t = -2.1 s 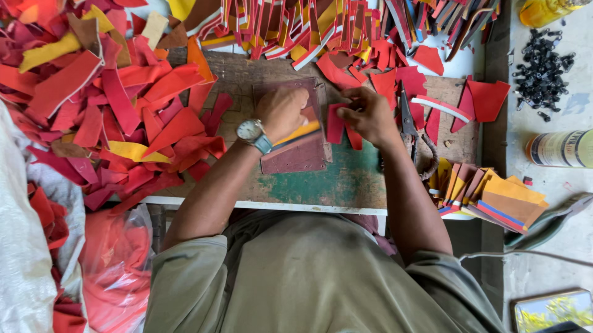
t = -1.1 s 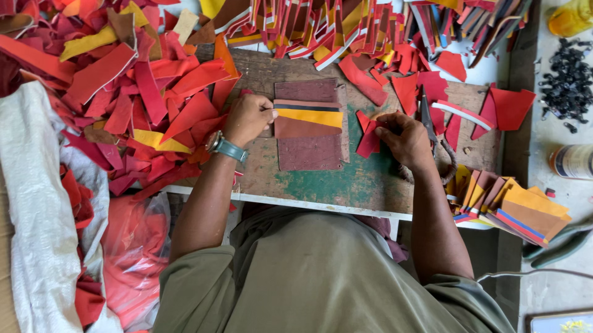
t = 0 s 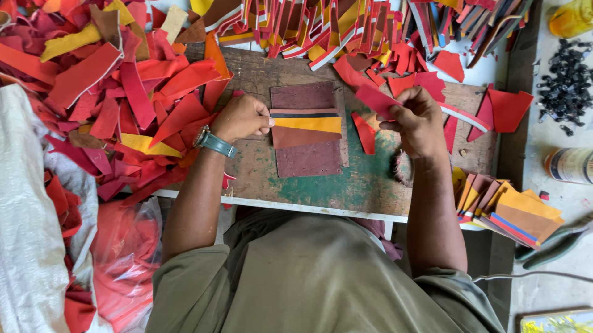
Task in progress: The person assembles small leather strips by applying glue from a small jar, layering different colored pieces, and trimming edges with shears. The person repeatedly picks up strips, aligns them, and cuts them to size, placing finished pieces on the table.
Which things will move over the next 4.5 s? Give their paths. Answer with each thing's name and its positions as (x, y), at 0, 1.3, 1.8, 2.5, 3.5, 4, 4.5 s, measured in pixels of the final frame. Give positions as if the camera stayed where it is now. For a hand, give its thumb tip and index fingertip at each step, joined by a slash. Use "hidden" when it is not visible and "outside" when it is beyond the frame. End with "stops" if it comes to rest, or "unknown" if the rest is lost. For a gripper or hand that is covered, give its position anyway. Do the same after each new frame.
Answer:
yellow and brown striped leather panel: (306, 128) (303, 128) (304, 127) (308, 128) (314, 132) (312, 133) (324, 121)
crimson rectangular leather piece: (377, 101) (366, 109) (354, 115) (355, 117) (369, 136) stops
large shears with wrapped handles: (404, 162) (404, 162) (404, 162) (404, 162) (423, 147) (435, 171) (380, 171)
left hand: (273, 121)/(270, 124) (268, 122)/(265, 125) (270, 123)/(266, 124) (323, 143)/(325, 123) (325, 130)/(321, 119) (330, 121)/(331, 118) (344, 98)/(348, 96)
right hand: (390, 107)/(392, 97) (371, 118)/(372, 113) (363, 122)/(364, 116) (359, 126)/(362, 122) (414, 181)/(430, 166) (394, 183)/(408, 194) (362, 174)/(367, 172)

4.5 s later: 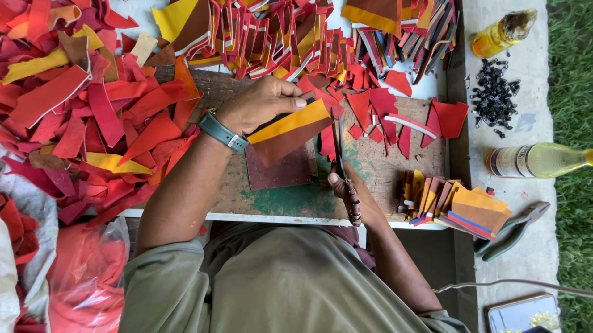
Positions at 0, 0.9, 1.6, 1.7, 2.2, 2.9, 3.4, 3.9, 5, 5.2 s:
yellow and brown striped leather panel: (288, 130) (289, 133) (295, 142) (297, 142) (300, 145) (280, 141) (286, 143) (274, 146) stops
crimson rectangular leather piece: (327, 141) (327, 141) hidden hidden hidden (337, 131) (362, 120) (380, 110) (373, 129) (376, 138)
large shears with wrapped handles: (341, 168) (327, 162) (333, 164) (336, 160) (342, 163) (381, 153) (381, 153) (390, 151) (375, 171) (381, 160)
left hand: (304, 107)/(308, 105) (308, 108)/(311, 104) (320, 117)/(314, 120) (321, 120)/(308, 125) (321, 127)/(314, 128) (293, 134)/(295, 125) (300, 136)/(299, 125) (374, 126)/(369, 102) (365, 127)/(367, 111) (369, 135)/(375, 118)
right hand: (328, 176)/(333, 175) (315, 173)/(326, 176) (323, 176)/(332, 177) (325, 174)/(332, 174) (330, 168)/(335, 179) (337, 140)/(339, 127) (368, 137)/(373, 133) (375, 173)/(391, 155) (353, 173)/(350, 170) (355, 164)/(351, 166)

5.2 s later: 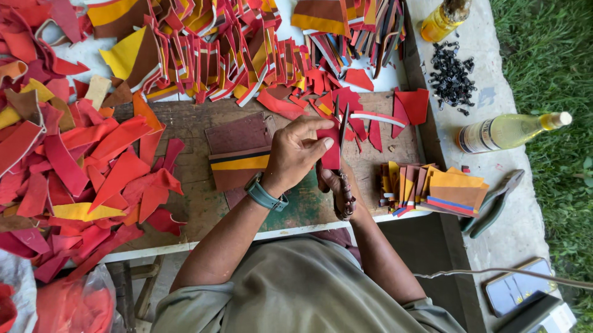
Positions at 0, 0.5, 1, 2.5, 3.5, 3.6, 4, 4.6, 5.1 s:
crimson rectangular leather piece: (329, 144) (326, 139) (302, 157) (331, 125) (325, 132) (325, 132) (307, 134) (296, 138) (281, 150)
large shears with wrapped handles: (340, 164) (346, 149) (330, 135) (341, 166) (336, 167) (337, 167) (344, 147) (349, 149) (349, 149)
left hand: (329, 140)/(331, 123) (326, 137)/(316, 112) (300, 159)/(302, 136) (332, 131)/(333, 111) (326, 137)/(330, 115) (327, 136)/(329, 114) (308, 138)/(309, 114) (275, 132)/(275, 120) (264, 179)/(265, 158)
right hand: (322, 171)/(321, 172) (333, 160)/(337, 161) (321, 159)/(328, 140) (328, 172)/(330, 175) (325, 169)/(324, 179) (324, 167)/(326, 183) (339, 166)/(355, 161) (309, 147)/(307, 133) (287, 156)/(294, 150)

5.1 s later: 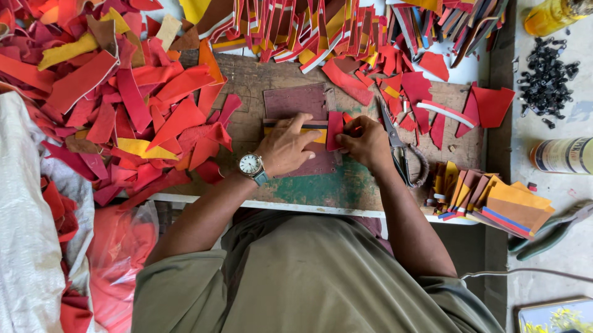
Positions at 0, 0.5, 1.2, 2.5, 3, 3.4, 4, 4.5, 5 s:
yellow and brown striped leather panel: (296, 135) (291, 130) (283, 138) (331, 133) (351, 142) (372, 128) outside outside outside
crimson rectangular leather piece: (335, 130) (329, 129) (328, 130) (353, 127) (372, 137) (400, 138) outside outside outside
left hand: (311, 157)/(317, 136) (311, 156)/(316, 134) (320, 157)/(320, 127) (329, 136)/(339, 115) (360, 131)/(358, 121) (395, 119)/(400, 106) outside outside (393, 80)/(395, 67)
right hand: (340, 137)/(348, 134) (336, 136)/(341, 131) (332, 158)/(330, 130) (343, 155)/(351, 129) (381, 152)/(377, 136) (409, 149)/(420, 123) (389, 177)/(392, 162) (385, 177)/(391, 160) (445, 131)/(451, 123)

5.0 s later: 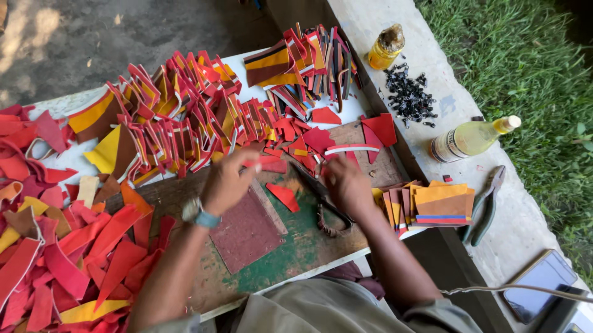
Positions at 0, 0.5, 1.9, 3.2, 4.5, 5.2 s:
large shears with wrapped handles: (322, 197) (322, 197) (322, 197) (405, 96) (410, 80) (410, 80)
long coral-red leather scrap: (268, 164) (268, 164) (267, 210) (277, 205) stops
broad red leather scrap: (381, 129) (381, 129) (381, 129) (381, 129) (368, 131) (313, 190)
jagged crimson leather scrap: (319, 141) (319, 141) (319, 141) (319, 141) (319, 141) (294, 142)
crimson triangular leather scrap: (372, 143) (372, 143) (372, 143) (372, 143) (363, 141) (305, 196)
narrow crimson leather scrap: (352, 159) (352, 159) (352, 159) (352, 159) (352, 159) (299, 194)
left hand: (258, 167)/(255, 157) (253, 219)/(245, 200) (254, 182)/(248, 168) (256, 195)/(248, 178) (272, 214)/(270, 204) (270, 219)/(266, 202)
right hand: (327, 180)/(328, 172) (347, 119)/(347, 120) (314, 137)/(318, 132) (394, 120)/(405, 120) (363, 132)/(370, 119) (296, 171)/(302, 149)

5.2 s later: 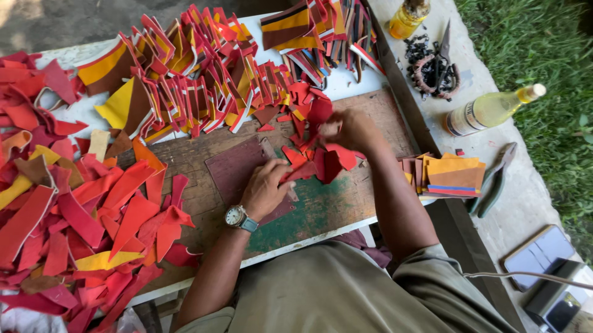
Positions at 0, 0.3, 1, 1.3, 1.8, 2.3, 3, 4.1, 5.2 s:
maroon rectangular pad: (250, 183) (250, 183) (254, 190) (252, 189) (252, 189) (252, 189) (252, 189) (248, 195) (216, 205)
long coral-red leather scrap: (302, 172) (295, 172) (289, 185) (289, 185) (289, 185) (289, 185) (289, 185) (288, 193) (298, 200)
broad red leather scrap: (344, 155) (330, 152) (330, 152) (330, 152) (330, 152) (330, 152) (330, 152) (330, 184) (332, 184)
crimson triangular leather scrap: (329, 165) (314, 166) hidden hidden hidden hidden hidden hidden hidden
left hand: (292, 184)/(290, 168) (291, 192)/(282, 171) (296, 155)/(293, 153) (291, 131)/(291, 122) (294, 136)/(298, 129) (299, 135)/(303, 130) (285, 127)/(276, 98) (282, 212)/(269, 185) (288, 231)/(295, 167)
right hand: (321, 142)/(327, 121) (285, 108)/(297, 81) (320, 96)/(335, 92) (306, 101)/(312, 91) (309, 101)/(310, 93) (307, 105)/(309, 96) (305, 101)/(305, 97) (288, 138)/(296, 108) (306, 221)/(335, 161)

